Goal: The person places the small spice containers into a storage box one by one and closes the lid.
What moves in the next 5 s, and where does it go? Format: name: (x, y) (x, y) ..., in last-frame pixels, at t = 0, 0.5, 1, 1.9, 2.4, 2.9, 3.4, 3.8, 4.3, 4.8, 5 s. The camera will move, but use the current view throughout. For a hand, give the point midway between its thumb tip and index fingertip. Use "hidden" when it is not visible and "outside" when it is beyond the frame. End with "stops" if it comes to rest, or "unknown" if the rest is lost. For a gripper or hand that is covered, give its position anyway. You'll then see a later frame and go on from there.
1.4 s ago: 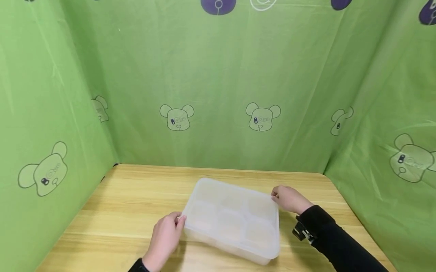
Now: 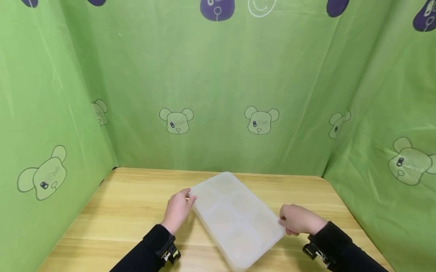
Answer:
left hand: (204, 192) (209, 185) (214, 180) (216, 177) (216, 177) (214, 190) (214, 197) stops
right hand: (291, 224) (289, 234) (285, 240) (279, 244) (278, 244) (271, 221) (265, 202) stops

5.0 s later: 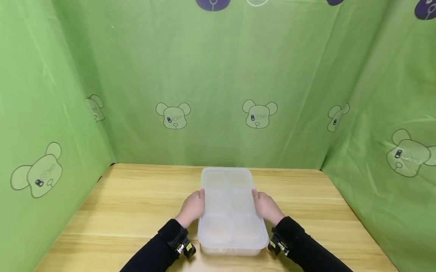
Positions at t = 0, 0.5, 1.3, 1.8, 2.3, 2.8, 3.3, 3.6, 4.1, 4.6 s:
left hand: (215, 192) (214, 193) (212, 192) (212, 200) (211, 217) (212, 228) (213, 230) (213, 229) (208, 227) (203, 223)
right hand: (264, 193) (264, 192) (264, 195) (264, 196) (263, 188) (259, 172) (259, 171) (261, 172) (266, 176) (271, 182)

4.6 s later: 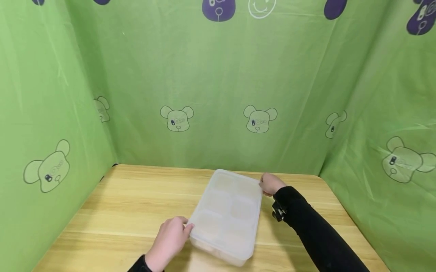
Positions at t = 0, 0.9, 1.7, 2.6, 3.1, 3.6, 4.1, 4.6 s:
translucent plastic storage box with lid: (228, 215) (226, 211) (228, 207) stops
left hand: (203, 223) (194, 203) (198, 187) (201, 181) (198, 185) (196, 201) stops
right hand: (270, 185) (281, 200) (288, 216) (284, 222) (284, 217) (278, 209) stops

